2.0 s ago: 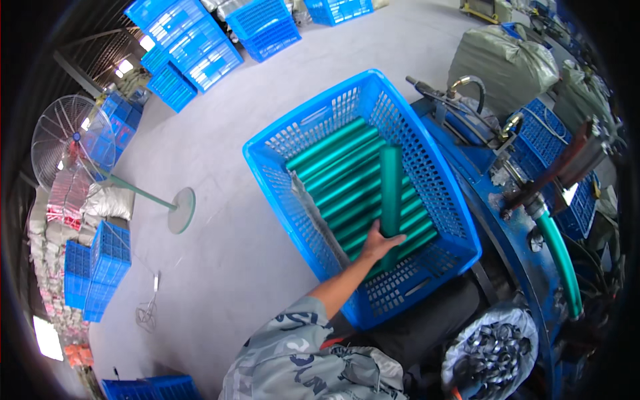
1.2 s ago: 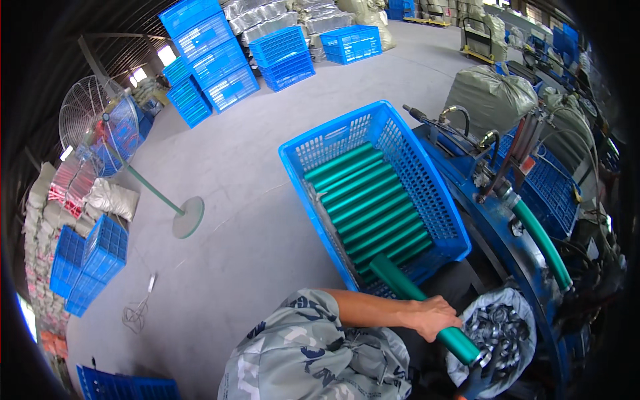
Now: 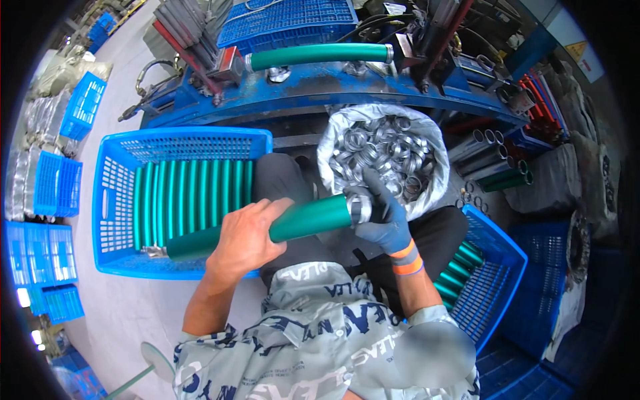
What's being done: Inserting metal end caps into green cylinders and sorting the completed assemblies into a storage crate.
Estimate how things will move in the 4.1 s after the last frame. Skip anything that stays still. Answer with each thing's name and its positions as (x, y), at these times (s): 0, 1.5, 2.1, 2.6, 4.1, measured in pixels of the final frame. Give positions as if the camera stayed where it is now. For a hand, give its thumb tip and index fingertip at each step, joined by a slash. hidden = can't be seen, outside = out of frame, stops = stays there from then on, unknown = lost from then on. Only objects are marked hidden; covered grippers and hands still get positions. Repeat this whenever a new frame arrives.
green cylinder: (262, 228) (275, 203) (280, 202) (263, 176) (322, 54)
green cylinder with metal end caps: (318, 53) (318, 53) (318, 53) (318, 53) (541, 198)
metal end cap ring: (358, 207) (192, 212) (180, 210) (186, 197) (246, 62)
metal end cap ring: hidden (384, 184) (372, 195) (337, 161) (396, 56)
left hand: (278, 238)/(290, 205) (222, 199)/(240, 196) (227, 200)/(238, 192) (218, 182)/(242, 177) (316, 47)/(317, 53)
right hand: (359, 236)/(363, 172) (398, 183)/(382, 177) (373, 209)/(373, 184) (394, 130)/(377, 127) (508, 237)/(506, 205)

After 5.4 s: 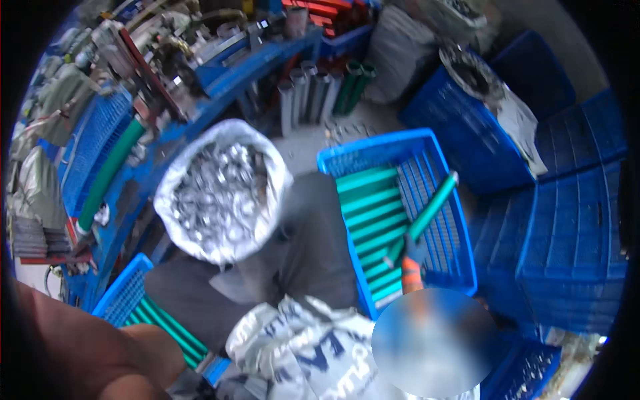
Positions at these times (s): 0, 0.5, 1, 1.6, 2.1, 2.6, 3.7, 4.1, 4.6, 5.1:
green cylinder with metal end caps: (425, 217) (381, 211) (366, 203) hidden hidden hidden hidden hidden hidden hidden
green cylinder: hidden hidden hidden hidden hidden hidden (150, 329) (132, 325) (216, 222) (255, 206)
white sack of metal rings: (223, 192) (223, 192) (223, 192) (223, 192) (223, 192) (223, 192) (231, 192) (230, 198) (211, 201) (223, 193)
right hand: (409, 232)/(414, 230) (367, 213)/(365, 223) (345, 203)/(346, 212) (364, 169)/(364, 167) (245, 227)/(237, 201) (257, 225)/(256, 222) (253, 151)/(262, 130) (280, 161)/(278, 152) (240, 237)/(231, 211) (253, 193)/(250, 201)

